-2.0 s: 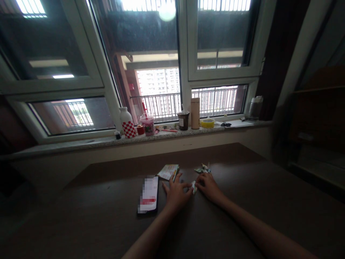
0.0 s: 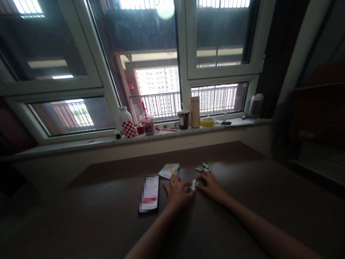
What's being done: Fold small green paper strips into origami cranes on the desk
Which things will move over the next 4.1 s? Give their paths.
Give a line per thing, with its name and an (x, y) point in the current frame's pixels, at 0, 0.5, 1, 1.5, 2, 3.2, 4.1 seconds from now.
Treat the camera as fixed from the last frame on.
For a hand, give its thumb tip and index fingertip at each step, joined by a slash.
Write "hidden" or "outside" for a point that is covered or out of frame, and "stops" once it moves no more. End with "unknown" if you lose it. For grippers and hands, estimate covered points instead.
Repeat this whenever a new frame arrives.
left hand: (195, 192)/(191, 185) (194, 193)/(191, 185) (194, 193)/(191, 185) (192, 189)/(191, 186) (188, 188)/(189, 186) (190, 185)/(189, 185) (190, 189)/(191, 186)

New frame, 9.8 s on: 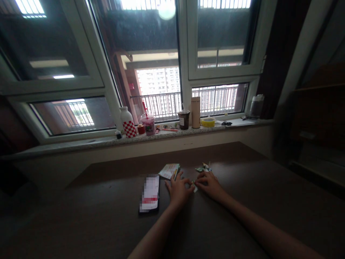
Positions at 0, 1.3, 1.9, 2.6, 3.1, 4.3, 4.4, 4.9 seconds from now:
right hand: (196, 183)/(195, 183) (197, 183)/(194, 181) (196, 183)/(193, 181) (197, 183)/(196, 182) (196, 183)/(194, 181) (196, 191)/(195, 190) (196, 191)/(195, 190) (196, 186)/(195, 186)

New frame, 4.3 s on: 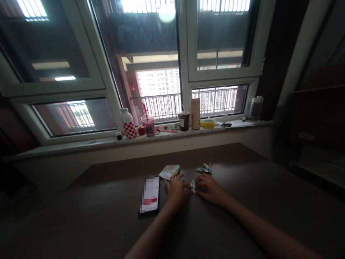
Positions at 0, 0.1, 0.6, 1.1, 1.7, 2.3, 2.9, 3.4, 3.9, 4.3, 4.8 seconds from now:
left hand: (192, 191)/(192, 188) (192, 191)/(192, 188) (191, 190)/(192, 188) (192, 188)/(191, 187) (193, 187)/(192, 185) (193, 187)/(191, 186) (191, 189)/(191, 186) (191, 188)/(191, 185) (190, 186)/(191, 185) (193, 189)/(191, 185) (189, 185)/(188, 183)
right hand: (196, 192)/(195, 192) (196, 192)/(195, 192) (197, 187)/(195, 188) (195, 187)/(196, 188) (195, 186)/(196, 187) (195, 187)/(196, 184) (196, 187)/(196, 185) (197, 188)/(195, 184) (197, 189)/(197, 190) (197, 187)/(194, 189) (198, 186)/(192, 185)

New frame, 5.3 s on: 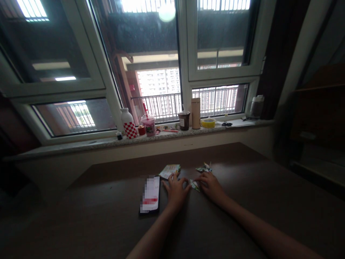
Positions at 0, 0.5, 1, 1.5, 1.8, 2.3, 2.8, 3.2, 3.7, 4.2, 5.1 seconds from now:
right hand: (199, 183)/(193, 182) (197, 187)/(193, 182) (198, 186)/(193, 182) (198, 185)/(197, 186) (199, 187)/(196, 189) (198, 188)/(196, 189) (196, 185)/(196, 187) (197, 184)/(196, 184) (198, 187)/(194, 182) stops

